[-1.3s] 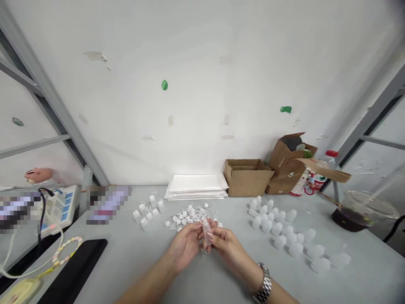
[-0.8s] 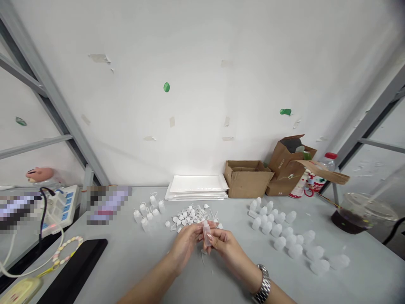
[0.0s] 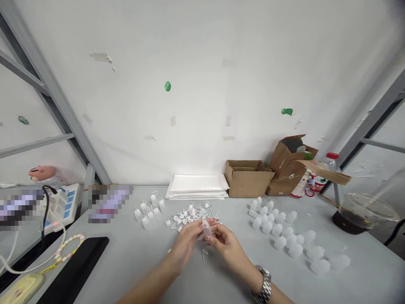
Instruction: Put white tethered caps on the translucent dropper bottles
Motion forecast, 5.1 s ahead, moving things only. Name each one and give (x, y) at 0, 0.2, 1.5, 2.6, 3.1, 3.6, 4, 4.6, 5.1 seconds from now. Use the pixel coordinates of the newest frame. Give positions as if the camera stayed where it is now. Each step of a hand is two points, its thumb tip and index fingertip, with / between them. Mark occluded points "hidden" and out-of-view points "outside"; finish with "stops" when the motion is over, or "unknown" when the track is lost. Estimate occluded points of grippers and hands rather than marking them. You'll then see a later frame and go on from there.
left hand: (205, 225)/(213, 220) (208, 226)/(213, 221) (207, 227)/(214, 220) (207, 226)/(211, 215) (206, 227)/(212, 218) (202, 226)/(211, 221) (201, 225)/(212, 222) (200, 227)/(213, 225) (207, 232)/(215, 228)
right hand: (206, 235)/(205, 236) (205, 238)/(203, 230) (207, 234)/(212, 236) (205, 239)/(207, 234) (208, 237)/(208, 236) (204, 239)/(205, 240) (207, 238)/(206, 245) (202, 240)/(202, 242) (203, 243)/(201, 245)

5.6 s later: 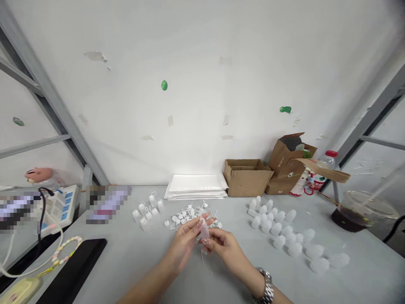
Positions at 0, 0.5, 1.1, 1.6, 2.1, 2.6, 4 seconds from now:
left hand: (201, 221)/(208, 213) (202, 226)/(210, 215) (200, 226)/(211, 220) (200, 228)/(211, 219) (202, 228)/(212, 220) (201, 229)/(210, 215) (205, 227)/(212, 224)
right hand: (202, 237)/(199, 240) (208, 236)/(210, 237) (214, 237)/(209, 243) (214, 238)/(211, 244) (204, 238)/(211, 241) (203, 237)/(210, 238) (203, 242)/(208, 244)

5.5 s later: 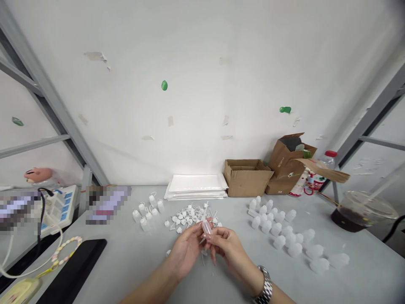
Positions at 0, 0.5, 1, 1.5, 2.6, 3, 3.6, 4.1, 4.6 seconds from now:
translucent dropper bottle: (207, 230) (206, 234) (203, 237) (205, 231) (211, 222) (203, 233) (209, 231) stops
white tethered cap: (204, 222) (202, 225) (199, 228) (200, 223) (208, 214) (199, 225) (205, 224) (204, 224) (203, 221)
left hand: (201, 223)/(211, 220) (199, 227)/(209, 223) (201, 235)/(205, 232) (194, 219)/(207, 218) (193, 216)/(193, 218) (195, 215)/(196, 212) (203, 221)/(203, 218) (203, 224)/(208, 220) (200, 223)/(209, 220)
right hand: (206, 234)/(208, 242) (203, 243)/(206, 244) (200, 243)/(207, 247) (203, 237)/(203, 241) (210, 225)/(210, 233) (200, 239)/(203, 243) (206, 236)/(208, 238) (205, 239)/(209, 240) (204, 237)/(202, 242)

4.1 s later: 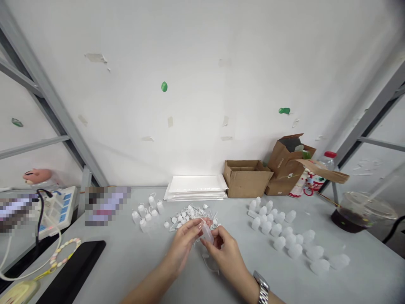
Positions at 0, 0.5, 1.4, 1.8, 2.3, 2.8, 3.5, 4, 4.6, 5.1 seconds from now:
right hand: (205, 240)/(209, 242) (204, 238)/(202, 243) (202, 238)/(209, 243) (207, 236)/(208, 243) (208, 235)/(208, 244) (209, 235)/(207, 244) (206, 237)/(206, 246) (206, 238)/(204, 247) (208, 234)/(204, 244) (208, 235)/(201, 242)

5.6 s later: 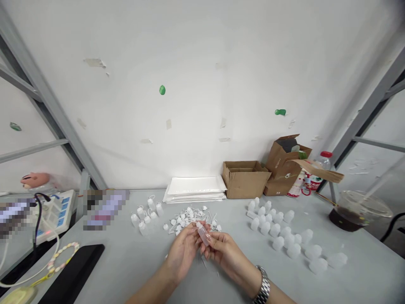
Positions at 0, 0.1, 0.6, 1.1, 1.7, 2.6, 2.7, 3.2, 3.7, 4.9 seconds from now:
translucent dropper bottle: (203, 236) (203, 235) (203, 236) (204, 235) (207, 232) (205, 234) (205, 234) (206, 234) (206, 237) (213, 223)
white tethered cap: (199, 225) (199, 225) (199, 227) (199, 226) (204, 222) (201, 224) (201, 224) (202, 225) (203, 230) (210, 215)
left hand: (197, 227)/(204, 223) (197, 227)/(204, 222) (196, 228)/(204, 225) (197, 228)/(203, 224) (197, 225)/(205, 218) (198, 229)/(205, 220) (198, 228)/(206, 221) (202, 237)/(208, 222) (200, 225)/(208, 221) (199, 223)/(201, 220)
right hand: (206, 236)/(201, 245) (208, 236)/(202, 245) (207, 237)/(202, 244) (208, 235)/(201, 244) (209, 231)/(206, 240) (207, 233)/(206, 245) (208, 233)/(206, 245) (209, 231)/(205, 245) (202, 240)/(205, 243) (211, 228)/(211, 227)

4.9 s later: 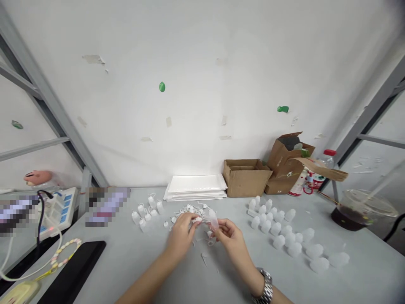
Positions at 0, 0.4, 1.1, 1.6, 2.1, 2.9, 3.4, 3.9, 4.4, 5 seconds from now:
translucent dropper bottle: (213, 221) (208, 229) (207, 231) (206, 229) (204, 228) (209, 224) (200, 235) (204, 229) stops
white tethered cap: (210, 213) (203, 221) (201, 225) (200, 221) (199, 223) (201, 218) (191, 231) (197, 224) stops
left hand: (200, 221)/(201, 218) (196, 217)/(199, 214) (199, 220)/(202, 217) (198, 218)/(202, 216) (197, 218)/(199, 215) (189, 210)/(194, 209) (195, 218)/(197, 216) (202, 225)/(201, 225) (185, 210)/(189, 209) (185, 210)/(190, 209)
right hand: (211, 226)/(211, 224) (206, 235)/(212, 233) (208, 237)/(209, 237) (204, 235)/(206, 237) (206, 229)/(205, 233) (209, 228)/(208, 228) (202, 239)/(202, 241) (209, 230)/(207, 237) (209, 228)/(208, 235) (211, 228)/(210, 233)

